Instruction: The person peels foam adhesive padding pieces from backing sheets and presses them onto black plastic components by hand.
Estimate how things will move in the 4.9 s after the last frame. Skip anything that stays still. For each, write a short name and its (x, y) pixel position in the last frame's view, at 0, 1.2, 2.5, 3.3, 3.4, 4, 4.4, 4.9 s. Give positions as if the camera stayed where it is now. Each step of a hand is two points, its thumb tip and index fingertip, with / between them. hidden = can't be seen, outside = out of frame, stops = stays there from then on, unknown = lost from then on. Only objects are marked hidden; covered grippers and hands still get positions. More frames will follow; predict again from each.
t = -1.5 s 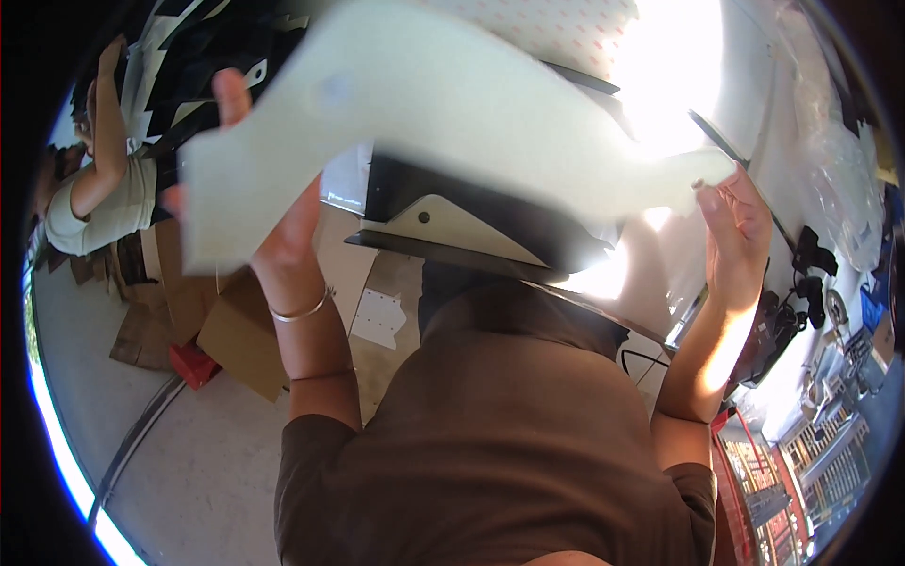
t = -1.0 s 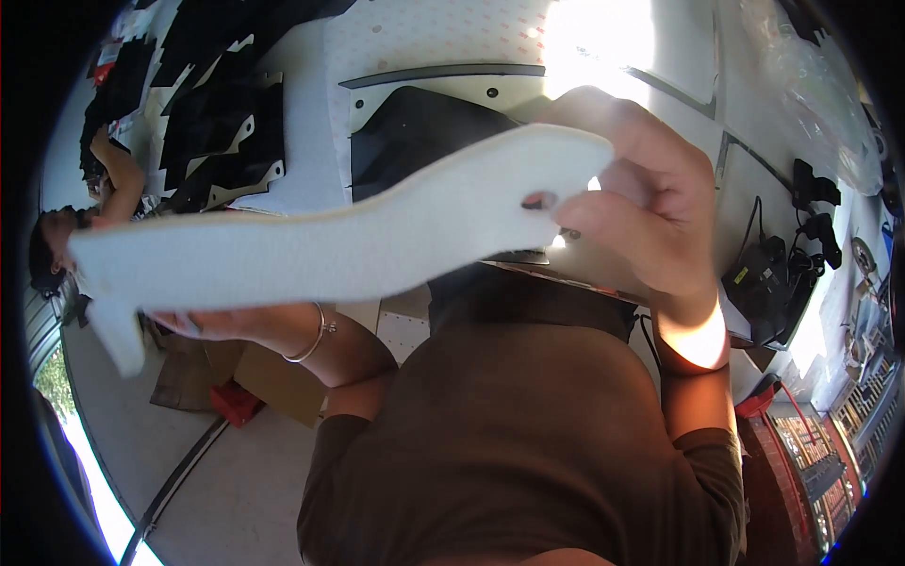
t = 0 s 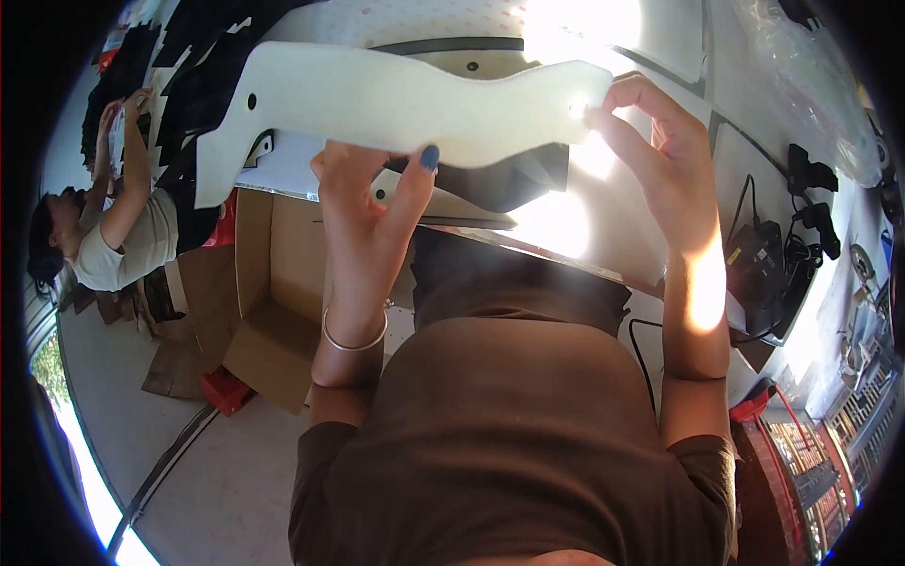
white curved foam padding piece: (361, 99) (388, 96) (402, 113) (403, 130) (404, 130) (405, 132) (409, 130) (408, 124)
left hand: (424, 160)/(418, 145) (453, 142)/(438, 127) (464, 152)/(448, 151) (471, 159)/(462, 149) (469, 158)/(460, 149) (467, 161)/(454, 158) (468, 159)/(456, 157) (462, 153)/(451, 153)
right hand: (588, 126)/(592, 118) (576, 132)/(579, 124) (571, 139)/(582, 128) (573, 145)/(586, 135) (573, 145)/(586, 135) (574, 151)/(583, 134) (573, 155)/(583, 134) (569, 151)/(594, 126)

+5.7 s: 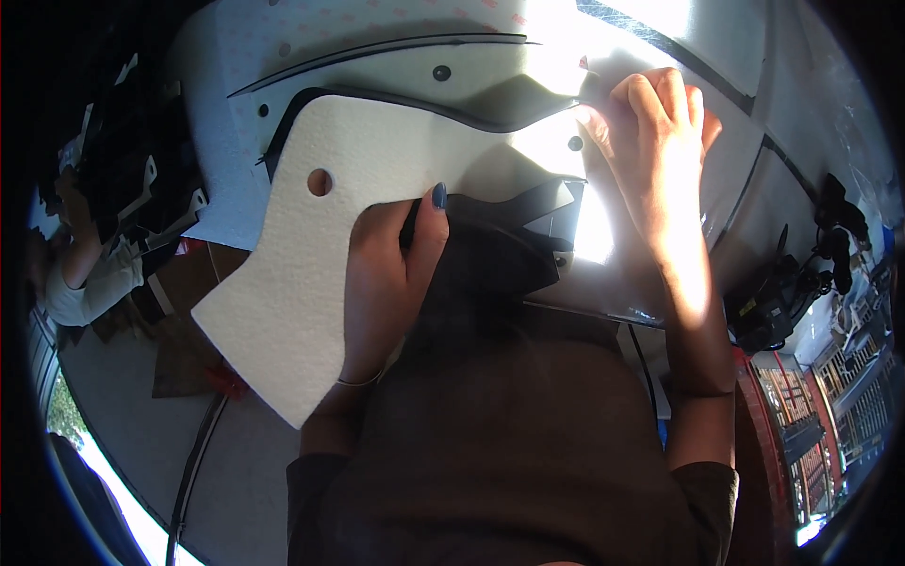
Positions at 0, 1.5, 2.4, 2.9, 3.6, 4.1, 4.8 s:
white curved foam padding piece: (368, 153) (410, 140) (365, 134) stops
left hand: (441, 203)/(429, 186) (368, 244)/(285, 220) (262, 189)/(255, 189) (279, 204)/(272, 205) (296, 212)/(286, 211) (297, 207)/(284, 206) (310, 212)/(290, 211)
right hand: (577, 117)/(615, 110) (429, 114)/(435, 97) (412, 103)/(423, 88) (410, 102)/(402, 90) (408, 107)/(398, 101) (404, 110)/(395, 100) (400, 129)/(388, 111)

